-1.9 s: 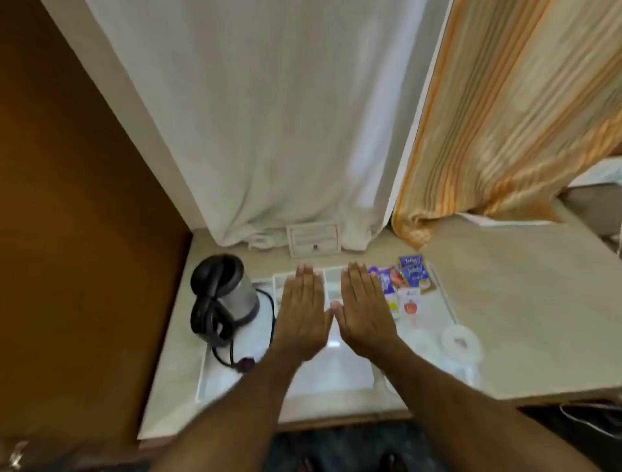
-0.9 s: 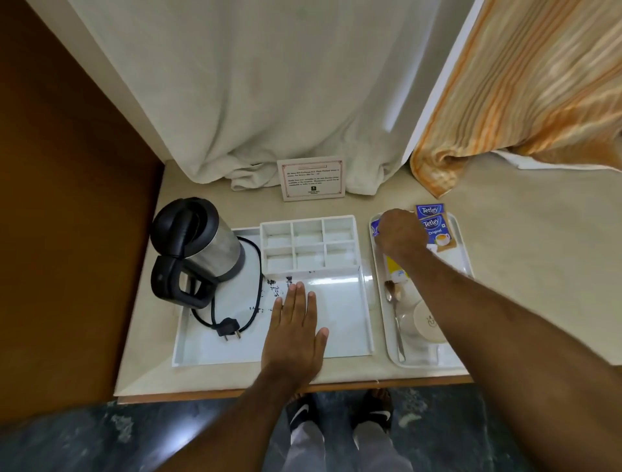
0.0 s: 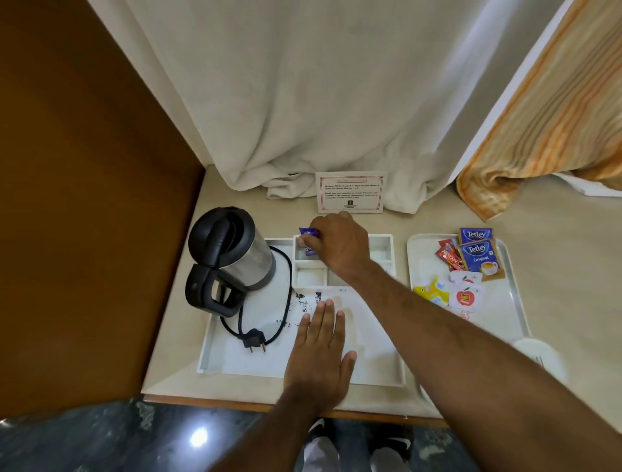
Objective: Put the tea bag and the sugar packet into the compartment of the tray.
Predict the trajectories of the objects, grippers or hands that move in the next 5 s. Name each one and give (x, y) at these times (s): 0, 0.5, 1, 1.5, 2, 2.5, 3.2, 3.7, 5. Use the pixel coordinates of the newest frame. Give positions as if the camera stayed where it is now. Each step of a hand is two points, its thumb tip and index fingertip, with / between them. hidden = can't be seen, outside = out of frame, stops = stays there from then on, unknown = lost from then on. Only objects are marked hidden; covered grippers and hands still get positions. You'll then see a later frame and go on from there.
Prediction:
red sachets: (450, 254) (451, 258) (431, 245) (340, 241) (340, 247) stops
blue Tetley tea bags: (479, 252) (479, 252) (479, 252) (479, 252) (482, 252) (444, 208) (368, 237) (366, 243) (376, 246)
yellow sachets: (432, 292) (432, 292) (432, 292) (432, 292) (432, 292) (432, 292) hidden hidden (424, 281)
right hand: (304, 235)/(313, 233) (449, 231)/(448, 221) (432, 243)/(443, 233) (346, 240)/(343, 231) (487, 271)/(487, 243) (429, 228)/(438, 215) (378, 246)/(375, 229) (378, 252)/(371, 230) (434, 280)/(420, 269)

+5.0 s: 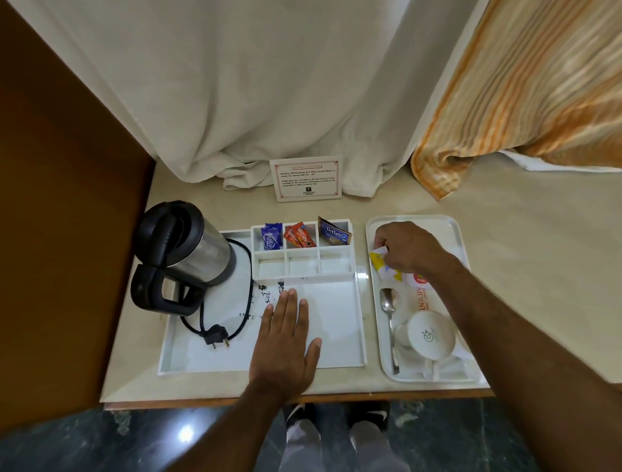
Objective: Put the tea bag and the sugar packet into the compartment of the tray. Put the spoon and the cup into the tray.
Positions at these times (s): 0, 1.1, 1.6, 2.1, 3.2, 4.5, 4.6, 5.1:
yellow sachets: (382, 263) (267, 252) (267, 260) stops
white sugar packets with red logo: (418, 279) (418, 279) (418, 279) (421, 271) (300, 264) stops
metal spoon: (392, 326) (392, 326) (392, 326) (392, 326) (387, 335) (353, 342) (349, 321) (349, 321)
white cup with red logo: (465, 348) (465, 348) (465, 348) (465, 348) (465, 348) (465, 348) (465, 348) (477, 335)
left hand: (317, 337)/(302, 298) (316, 336)/(299, 297) (317, 335)/(299, 298) (317, 336)/(301, 299) (316, 337)/(300, 300) (315, 338)/(299, 300) (314, 336)/(297, 297) (444, 358)/(424, 298)
right hand: (392, 261)/(378, 252) (279, 247)/(268, 235) (277, 248)/(272, 243) (421, 272)/(419, 238) (384, 277)/(385, 266) (339, 284)/(344, 286) (357, 277)/(361, 282) (453, 358)/(472, 304)

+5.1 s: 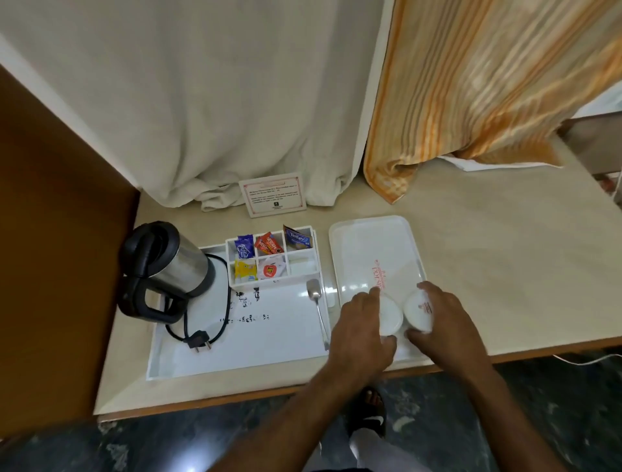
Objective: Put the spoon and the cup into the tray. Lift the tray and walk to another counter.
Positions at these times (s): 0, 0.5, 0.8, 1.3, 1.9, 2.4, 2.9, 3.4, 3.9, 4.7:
purple sachets: (244, 246) (244, 246) (244, 246) (244, 246) (232, 265) (168, 409) outside outside outside outside
red sachets: (268, 244) (268, 244) (268, 244) (268, 244) (259, 261) (212, 400) outside outside outside outside
blue Tetley tea bags: (296, 237) (296, 237) (296, 237) (296, 237) (291, 255) (257, 394) outside outside outside outside
yellow sachets: (245, 270) (245, 270) (245, 270) (245, 270) (235, 291) (175, 451) outside outside outside outside
white sugar packets with red logo: (272, 268) (272, 268) (272, 268) (272, 268) (263, 290) (219, 447) outside outside outside outside
metal spoon: (319, 311) (319, 311) (319, 311) (319, 311) (316, 355) outside outside outside outside outside
white cup with dark stamp: (386, 315) (249, 311) (250, 305) (254, 306) (243, 333) outside outside outside outside outside
white cup with red logo: (422, 310) (280, 301) (281, 302) (294, 306) (289, 333) outside outside outside outside outside
white tray with compartments: (239, 307) (239, 307) (239, 307) (239, 304) (230, 336) outside outside outside outside outside
steel and black electric kettle: (166, 267) (166, 267) (166, 267) (166, 267) (143, 289) outside outside outside outside outside
left hand: (396, 333)/(375, 284) (256, 329)/(239, 290) (258, 319)/(233, 280) (156, 326)/(153, 318) (138, 353)/(142, 343) outside outside outside outside outside
right hand: (406, 334)/(418, 286) (275, 323)/(278, 271) (260, 326)/(289, 269) (314, 275)/(324, 284) (304, 301)/(316, 300) (301, 445)/outside outside outside outside outside

